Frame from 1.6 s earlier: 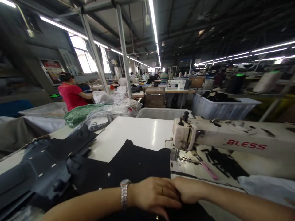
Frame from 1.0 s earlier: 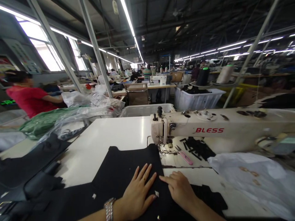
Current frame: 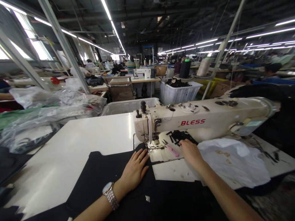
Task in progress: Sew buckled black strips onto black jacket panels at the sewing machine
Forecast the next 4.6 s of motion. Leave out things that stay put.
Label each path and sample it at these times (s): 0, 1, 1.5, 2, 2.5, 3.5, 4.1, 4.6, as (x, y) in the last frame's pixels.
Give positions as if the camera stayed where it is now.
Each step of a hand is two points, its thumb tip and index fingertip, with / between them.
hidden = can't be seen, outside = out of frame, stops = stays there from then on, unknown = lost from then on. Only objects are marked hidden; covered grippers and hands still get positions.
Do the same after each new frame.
black jacket panel: (122, 198) (117, 194) stops
short black strip: (181, 143) (161, 162) (161, 161) (160, 160) (159, 162) (158, 163) (158, 165) (156, 165)
small gold buckle: hidden hidden hidden (215, 151) (162, 162) (160, 162) (160, 163) (156, 166)
left hand: (147, 167)/(150, 155) (162, 163)/(165, 164) (161, 161)/(164, 161) (160, 160)/(161, 161) (159, 161)/(157, 164) (159, 163)/(160, 167) (158, 169)/(159, 169) (158, 170)/(154, 170)
right hand: (182, 147)/(178, 146) (215, 153)/(213, 156) unknown

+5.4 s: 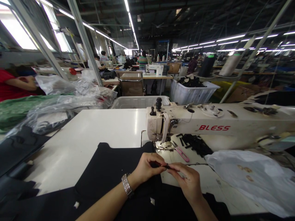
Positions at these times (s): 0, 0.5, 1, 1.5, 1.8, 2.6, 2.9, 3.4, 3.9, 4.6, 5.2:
black jacket panel: (124, 195) (124, 195) (126, 190) (131, 186) (132, 183) (132, 181) (132, 180) (135, 178) (135, 178) (134, 180) (106, 188)
short black strip: (165, 166) (164, 166) (151, 148) (153, 146) (152, 146) (154, 144) (154, 144) (155, 145) (155, 144) (155, 145) (141, 141)
left hand: (167, 169)/(166, 167) (168, 171)/(166, 167) (153, 155)/(153, 157) (152, 154)/(148, 155) (151, 155)/(149, 155) (150, 147)/(153, 147) (150, 146)/(153, 146) (150, 146)/(154, 146) (150, 145)/(154, 145) (150, 145)/(153, 146) (137, 145)/(140, 145)
right hand: (168, 170)/(167, 167) (170, 170)/(167, 170) (165, 184)/(163, 169) (163, 194)/(161, 179) (163, 193)/(161, 180) unknown

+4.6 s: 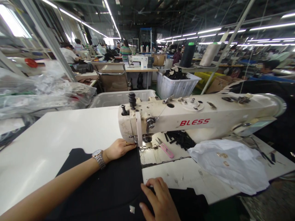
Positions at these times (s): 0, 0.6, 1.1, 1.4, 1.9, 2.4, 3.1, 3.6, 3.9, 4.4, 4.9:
black jacket panel: (107, 198) (74, 211) outside outside outside hidden hidden hidden hidden hidden hidden
short black strip: (137, 145) (121, 143) (105, 149) (80, 165) hidden hidden hidden hidden hidden hidden hidden
black jacket panel: hidden hidden hidden hidden outside hidden outside outside (86, 220) outside (93, 219)
left hand: (130, 147)/(136, 146) (116, 149)/(120, 148) (100, 157)/(106, 154) (73, 160)/(81, 152) outside outside outside (125, 177)/(132, 157) (124, 176)/(132, 157) (128, 178)/(136, 161) (144, 172)/(144, 174)
right hand: (142, 202)/(140, 186) (119, 191)/(119, 171) (99, 199)/(94, 191) (56, 218)/outside outside (61, 148)/(55, 143) (98, 217)/(86, 194) (159, 188)/(138, 188) (157, 189)/(137, 188) (165, 185)/(148, 179) (173, 139)/(171, 143)

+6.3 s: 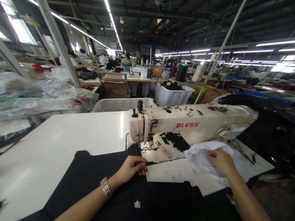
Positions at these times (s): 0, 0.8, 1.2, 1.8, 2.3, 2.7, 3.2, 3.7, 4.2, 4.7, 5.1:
short black strip: (149, 163) (145, 163) (144, 164) (143, 163) (143, 165) (143, 165) (145, 164) (144, 164) (144, 166) (143, 170) (143, 170)
small gold buckle: (209, 154) (148, 162) (148, 163) (145, 162) (144, 165) (144, 165) (143, 161) (145, 163) (145, 164) (143, 167) (145, 168)
left hand: (148, 164)/(149, 164) (145, 162)/(143, 166) (145, 164)/(141, 167) (144, 162)/(141, 166) (144, 165)/(146, 162) (144, 164)/(147, 164) (143, 161)/(143, 162) (144, 161)/(143, 163) (143, 164)/(146, 167) (145, 175)/(145, 167) (142, 170)/(146, 168)
right hand: (208, 156)/(207, 158) (149, 161)/(149, 160) (148, 160)/(148, 160) (144, 164)/(145, 159) (144, 167)/(145, 167) (144, 167)/(145, 165) (152, 161)/(149, 161) (146, 161)/(147, 163) (145, 163)/(147, 166) (141, 169)/(148, 170) (144, 168)/(149, 169)

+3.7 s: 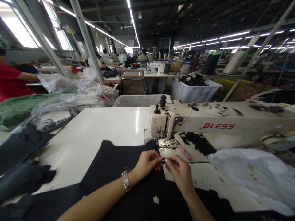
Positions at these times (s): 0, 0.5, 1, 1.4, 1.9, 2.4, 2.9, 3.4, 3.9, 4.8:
short black strip: (163, 161) (164, 163) (162, 167) (163, 168) (164, 163) (164, 162) (163, 162) (167, 163) (164, 162) (164, 163)
left hand: (164, 159)/(161, 160) (163, 162)/(166, 166) (166, 173)/(164, 165) (162, 168)/(165, 166) (163, 164)/(159, 163) (164, 166)/(161, 160) (163, 165)/(158, 161) (163, 167)/(167, 167) (162, 163)/(164, 163) (163, 166)/(164, 165)
right hand: (165, 159)/(166, 162) (165, 161)/(166, 164) (161, 166)/(167, 169) (164, 166)/(169, 168) (166, 162)/(165, 164) (165, 164)/(166, 167) (165, 163)/(164, 166) (168, 162)/(171, 171) (167, 163)/(167, 162) (166, 165)/(166, 166)

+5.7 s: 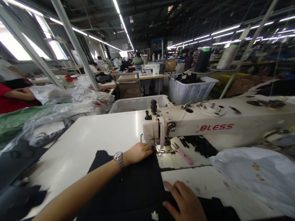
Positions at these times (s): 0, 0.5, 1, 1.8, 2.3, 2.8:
right hand: (166, 200)/(164, 183) (170, 196)/(168, 184) (169, 197)/(167, 185) (167, 194)/(168, 193) stops

